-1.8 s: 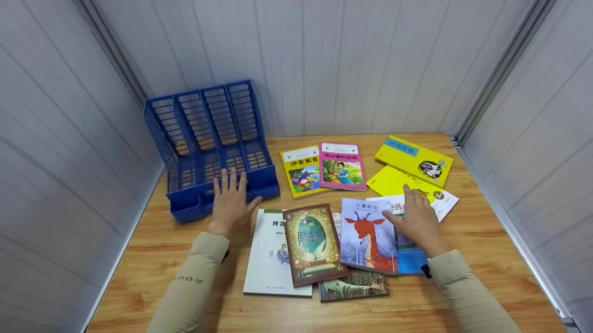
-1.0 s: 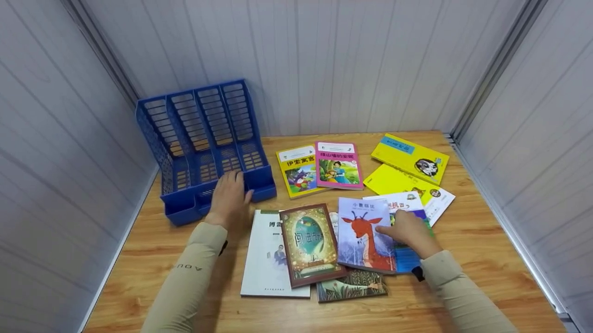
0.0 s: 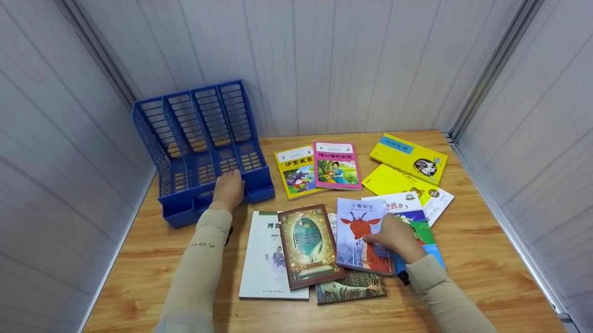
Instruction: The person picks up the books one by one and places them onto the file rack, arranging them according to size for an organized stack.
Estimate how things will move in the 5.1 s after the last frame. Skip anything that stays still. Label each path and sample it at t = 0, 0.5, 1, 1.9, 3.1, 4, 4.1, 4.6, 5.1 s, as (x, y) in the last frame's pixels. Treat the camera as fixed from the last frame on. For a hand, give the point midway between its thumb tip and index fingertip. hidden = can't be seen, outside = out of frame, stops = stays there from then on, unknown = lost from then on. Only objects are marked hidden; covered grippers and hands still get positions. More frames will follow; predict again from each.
purple book with red deer cover: (365, 236) (365, 236) (365, 234) (367, 227) (376, 196) (363, 182) (361, 181) (347, 182) (333, 190)
left hand: (237, 178) (235, 177) (235, 177) (235, 175) (238, 178) (251, 158) (256, 155) (278, 158) (295, 166)
right hand: (369, 235) (368, 232) (373, 226) (369, 212) (382, 183) (371, 170) (369, 169) (354, 170) (338, 181)

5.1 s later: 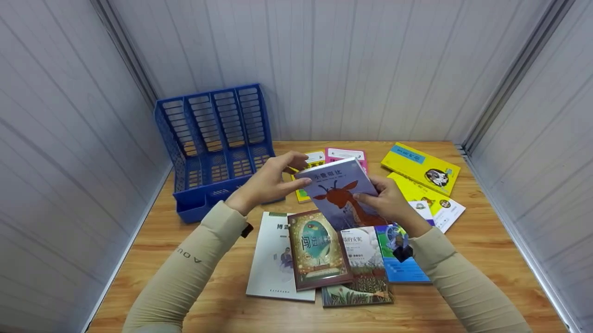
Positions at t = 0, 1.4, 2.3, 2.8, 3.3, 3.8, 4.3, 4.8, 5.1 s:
purple book with red deer cover: (343, 194) (333, 197) (305, 175) (284, 159) (270, 148) (259, 140) (254, 139) (251, 140) (247, 141)
left hand: (307, 169) (317, 181) (285, 161) (264, 146) (247, 136) (241, 132) (235, 133) stops
right hand: (348, 186) (335, 190) (341, 177) (340, 186) (337, 199) (334, 210) (334, 218) (333, 224) (330, 228)

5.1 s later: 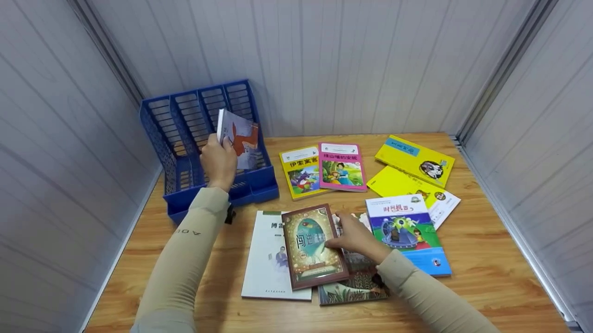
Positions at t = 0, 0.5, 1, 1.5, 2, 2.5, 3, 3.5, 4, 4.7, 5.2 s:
brown book with green oval cover: (314, 246) (314, 246) (314, 247) (315, 246) (315, 246) (316, 245) (316, 242) (320, 234) (328, 226) (332, 213) (330, 212)
left hand: (221, 136) (223, 137) (230, 139) (233, 142) (231, 143) (231, 139) (232, 138) (227, 139) (224, 146) (256, 163) (283, 180)
right hand: (325, 225) (322, 228) (321, 234) (323, 236) (322, 237) (324, 238) (319, 230) (324, 220) (335, 214) (342, 199) (340, 197)

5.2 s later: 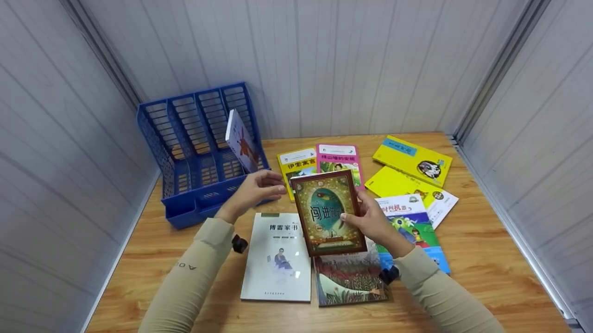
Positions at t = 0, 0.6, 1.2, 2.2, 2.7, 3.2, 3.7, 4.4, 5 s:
brown book with green oval cover: (328, 213) (323, 223) (321, 223) (299, 192) (276, 170) (254, 154) (235, 145) (228, 135) (237, 137)
left hand: (280, 181) (301, 195) (307, 206) (286, 183) (261, 165) (238, 152) (220, 147) (216, 134) (228, 135)
right hand: (338, 198) (330, 208) (326, 212) (337, 204) (360, 204) (384, 204) (400, 209) (407, 225) (409, 226)

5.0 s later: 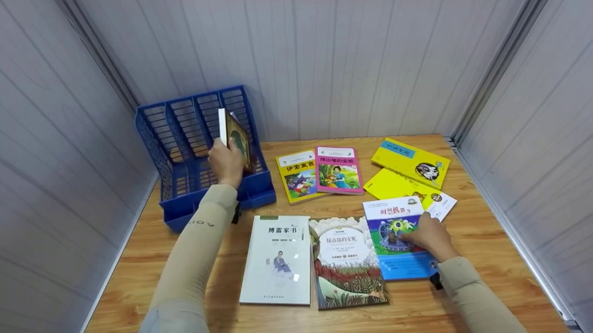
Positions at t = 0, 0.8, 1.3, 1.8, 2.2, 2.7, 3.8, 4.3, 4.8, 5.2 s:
blue and white illustrated book: (403, 238) (403, 238) (403, 238) (403, 237) (402, 235) (405, 233) (403, 213) (388, 202) (368, 204) (352, 210)
left hand: (227, 138) (234, 145) (235, 147) (234, 143) (233, 144) (226, 147) (234, 161) (253, 171) (280, 181) (301, 192)
right hand: (408, 228) (409, 228) (408, 229) (409, 228) (410, 226) (417, 215) (415, 195) (405, 186) (387, 186) (375, 192)

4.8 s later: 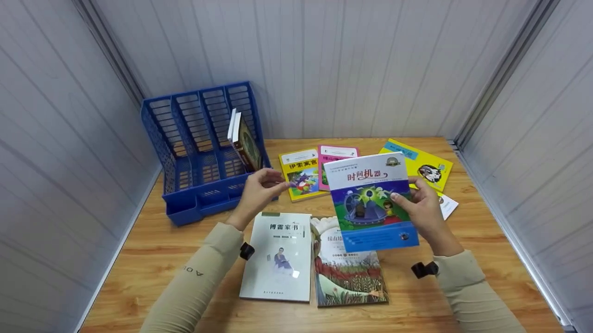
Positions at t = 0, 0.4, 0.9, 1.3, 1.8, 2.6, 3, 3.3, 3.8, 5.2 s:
blue and white illustrated book: (372, 203) (356, 208) (343, 216) (337, 220) (333, 220) (304, 187) (285, 170) (267, 159) (230, 142) (191, 125)
left hand: (284, 177) (304, 189) (318, 194) (317, 194) (316, 196) (286, 173) (265, 162) (247, 155) (210, 144) (178, 127)
right hand: (390, 186) (379, 191) (365, 198) (358, 201) (353, 202) (353, 204) (356, 219) (356, 224) (354, 230) (351, 237)

